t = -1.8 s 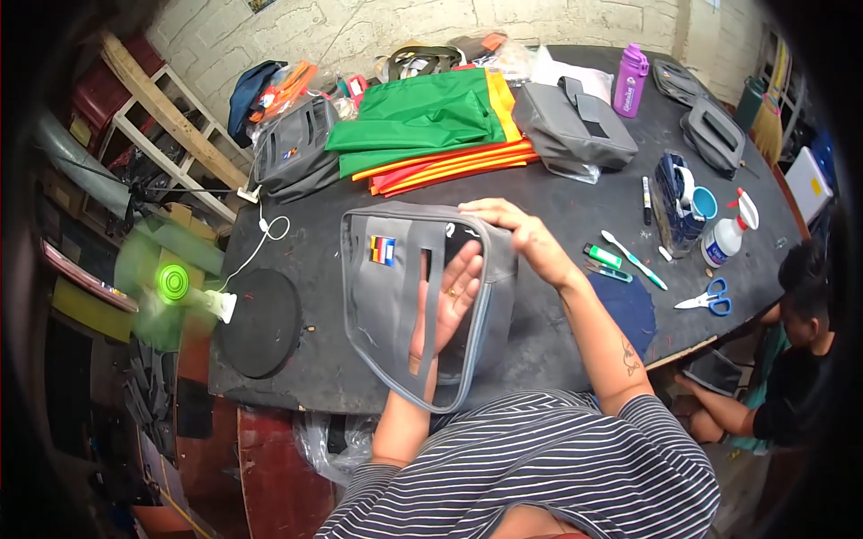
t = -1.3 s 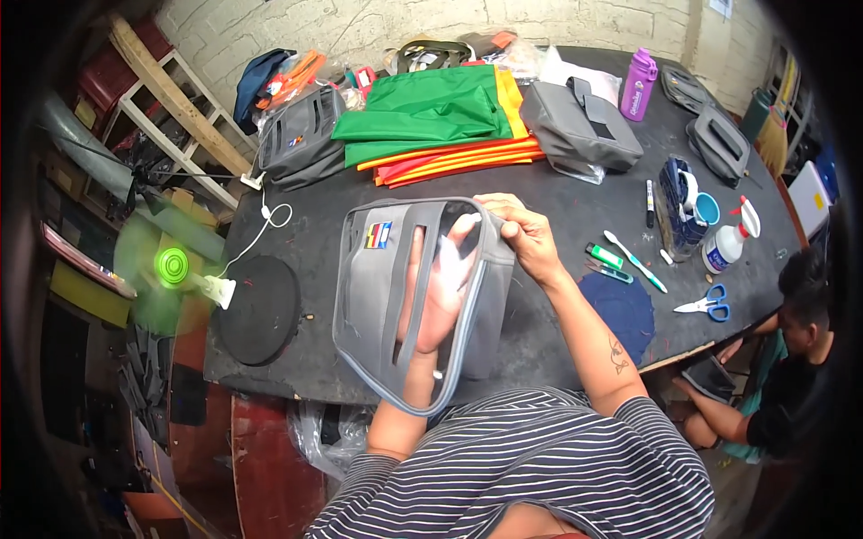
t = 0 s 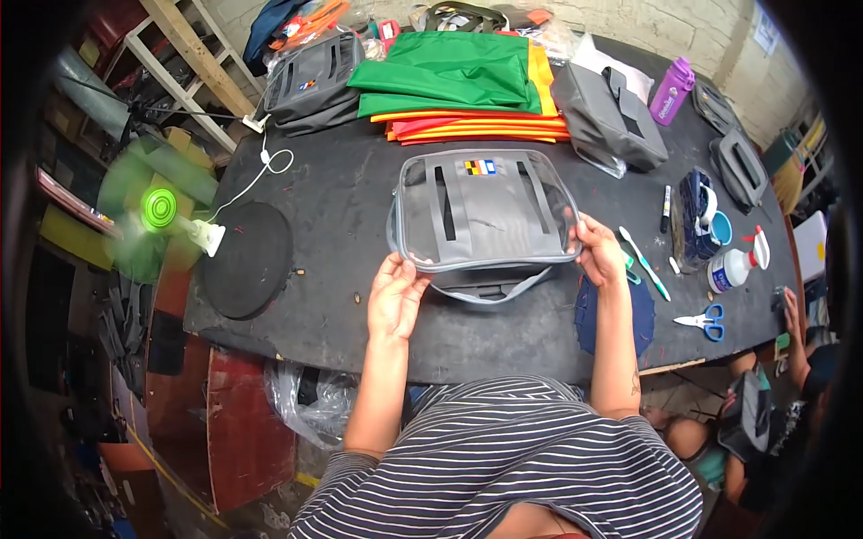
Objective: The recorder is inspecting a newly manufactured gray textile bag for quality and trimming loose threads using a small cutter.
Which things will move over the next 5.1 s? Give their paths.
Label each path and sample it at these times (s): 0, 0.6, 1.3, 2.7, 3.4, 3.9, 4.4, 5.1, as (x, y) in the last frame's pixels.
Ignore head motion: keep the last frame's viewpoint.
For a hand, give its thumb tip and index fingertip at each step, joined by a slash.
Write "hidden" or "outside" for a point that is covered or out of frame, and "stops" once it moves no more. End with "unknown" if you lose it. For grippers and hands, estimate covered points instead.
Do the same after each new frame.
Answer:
gray zippered bag with clear panel and flag patch: (483, 222) (434, 231) (447, 245) (451, 236) (448, 241) (463, 244) (454, 238) (449, 238)
small green thread snips: (631, 276) (631, 276) (631, 276) (631, 276) (631, 276) (631, 276) (611, 261) (626, 223)
left hand: (408, 261)/(405, 254) (456, 201)/(458, 172) unknown
right hand: (579, 219)/(565, 211) (440, 384)/(420, 341) (520, 154)/(523, 149) (504, 197)/(510, 174) (500, 195)/(517, 143) (531, 204)/(557, 151) (610, 269)/(616, 258) (629, 224)/(636, 216)

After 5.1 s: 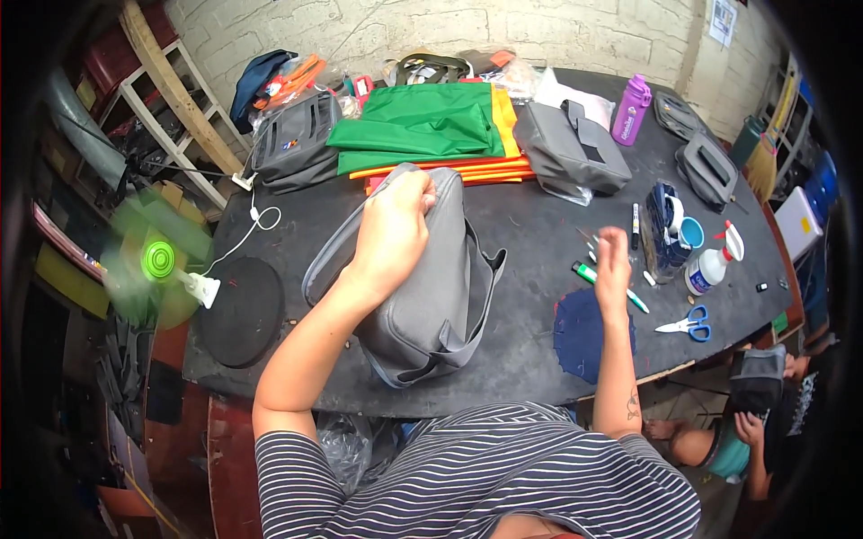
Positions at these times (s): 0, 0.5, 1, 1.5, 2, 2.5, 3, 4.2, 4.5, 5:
gray zippered bag with clear panel and flag patch: (421, 280) (418, 282) (425, 289) (448, 285) (415, 317) (431, 309) (431, 294) (445, 224) (407, 255) (426, 261)
small green thread snips: (591, 247) (477, 211) (515, 188) (499, 174) (460, 213) hidden hidden (511, 241) (558, 242) (576, 278)
left hand: (424, 194)/(426, 189) (432, 195)/(435, 187) (419, 197)/(414, 198) (401, 360)/(381, 334) (348, 287)/(407, 251) (397, 278)/(411, 230) (400, 270)/(408, 218) (487, 295)/(475, 268) (370, 239)/(381, 224) (377, 255)/(388, 235)
right hand: (596, 246)/(602, 238) (484, 217)/(489, 200) (502, 192)/(511, 176) (475, 193)/(485, 162) (431, 221)/(435, 178) (469, 199)/(477, 180) (468, 189)/(474, 172) (497, 248)/(511, 210) (554, 251)/(559, 236) (520, 281)/(523, 269)

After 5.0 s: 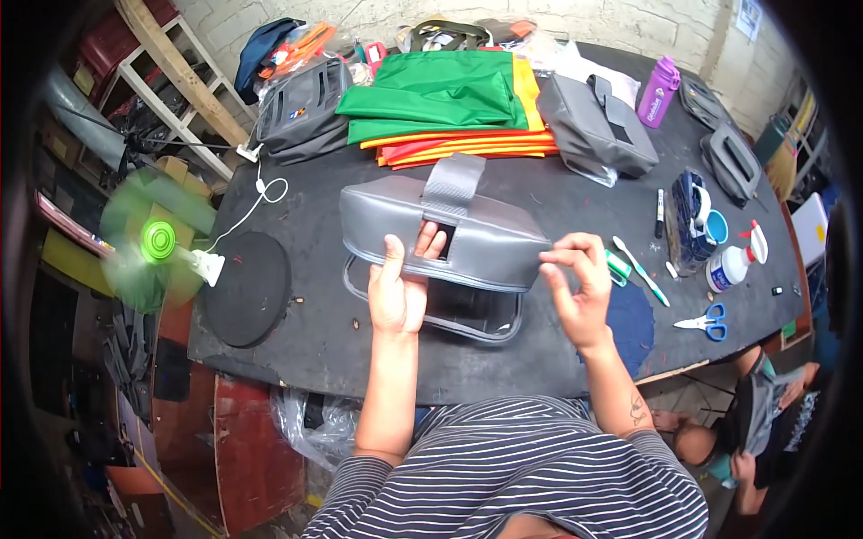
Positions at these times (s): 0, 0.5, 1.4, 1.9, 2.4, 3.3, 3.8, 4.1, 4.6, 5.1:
gray zippered bag with clear panel and flag patch: (442, 243) (453, 244) (457, 246) (445, 244) (440, 247) (412, 295) (410, 302) (401, 310) (395, 323) (402, 258)
left hand: (388, 235)/(400, 211) (475, 275)/(465, 250) (475, 269)/(462, 243) (437, 257)/(433, 223) (366, 279)/(391, 250) (463, 268)/(444, 218) (415, 285)/(432, 247) unknown
right hand: (544, 268)/(548, 256) (489, 269)/(489, 252) (552, 245)/(548, 272) (528, 295)/(473, 304) (510, 248)/(481, 240) (450, 297)/(481, 194) (475, 310)/(484, 237) (469, 375)/(464, 323) (440, 397)/(440, 263) (497, 167)/(476, 183)

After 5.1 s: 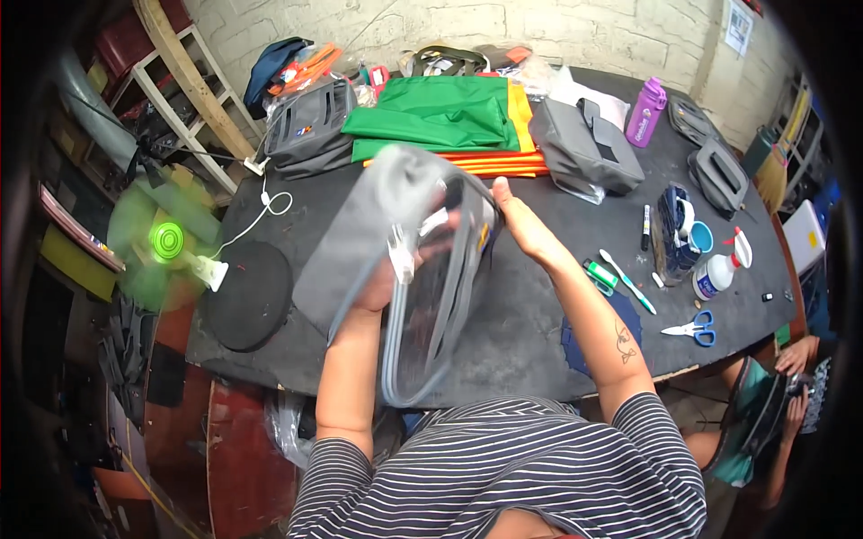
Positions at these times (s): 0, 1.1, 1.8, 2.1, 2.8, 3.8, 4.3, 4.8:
gray zippered bag with clear panel and flag patch: (402, 263) (392, 282) (406, 302) (371, 273) (381, 287) (402, 252) (439, 259) (413, 266)
right hand: (489, 184)/(471, 199) (474, 287)/(475, 226) (484, 271)/(470, 237) (465, 325)/(466, 291) (468, 179)/(446, 156) (530, 214)/(538, 156) (532, 225)/(529, 218) (493, 278)/(492, 273)

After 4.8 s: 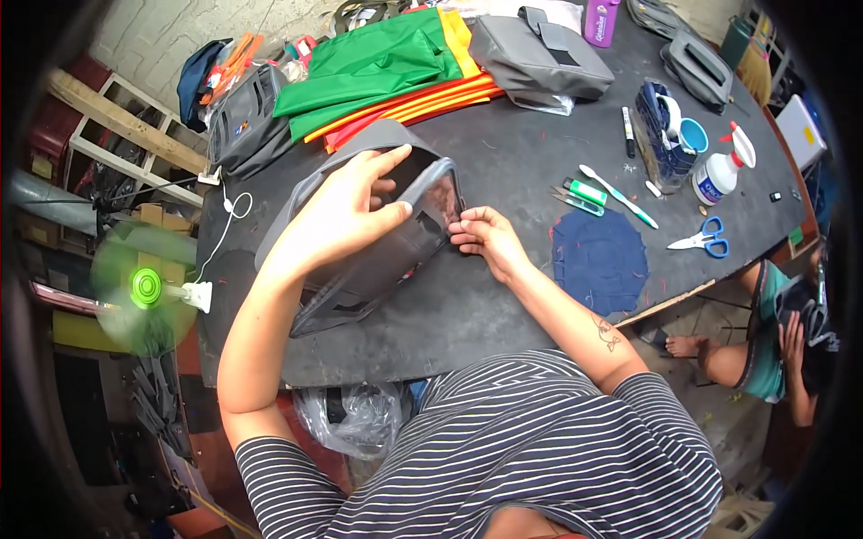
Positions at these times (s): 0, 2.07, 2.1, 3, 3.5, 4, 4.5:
gray zippered bag with clear panel and flag patch: (367, 236) (399, 215) (403, 211) (369, 228) (415, 287) (409, 281) (411, 257)
left hand: (407, 217)/(404, 153) (378, 245)/(402, 151) (377, 243)/(397, 151) (323, 225)/(338, 171) (335, 273)/(374, 228) (349, 247)/(392, 196) (359, 234)/(391, 201)
right hand: (464, 223)/(463, 217) (780, 214)/(790, 207) (780, 208)/(790, 199) (469, 209)/(441, 198) (546, 345)/(530, 342) (541, 321)/(524, 324) (543, 307)/(528, 304)

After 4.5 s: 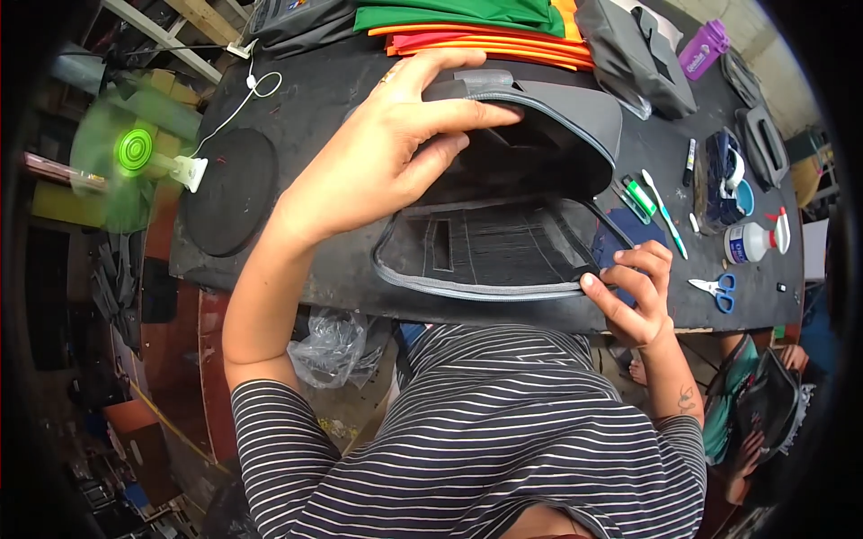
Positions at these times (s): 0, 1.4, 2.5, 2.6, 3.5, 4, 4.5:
gray zippered bag with clear panel and flag patch: (492, 189) (492, 135) (513, 119) (514, 117) (504, 125) (507, 126) (531, 123)
left hand: (448, 138)/(509, 117) (538, 146)/(590, 117) (580, 159)/(635, 139) (583, 158)/(633, 136) (608, 170)/(642, 140) (619, 168)/(632, 148) (609, 168)/(641, 139)
right hand: (592, 291)/(587, 284) (580, 185)/(579, 187) (618, 175)/(617, 181) (614, 175)/(612, 182) (595, 186)/(592, 196) (612, 174)/(612, 193) (659, 144)/(656, 167)

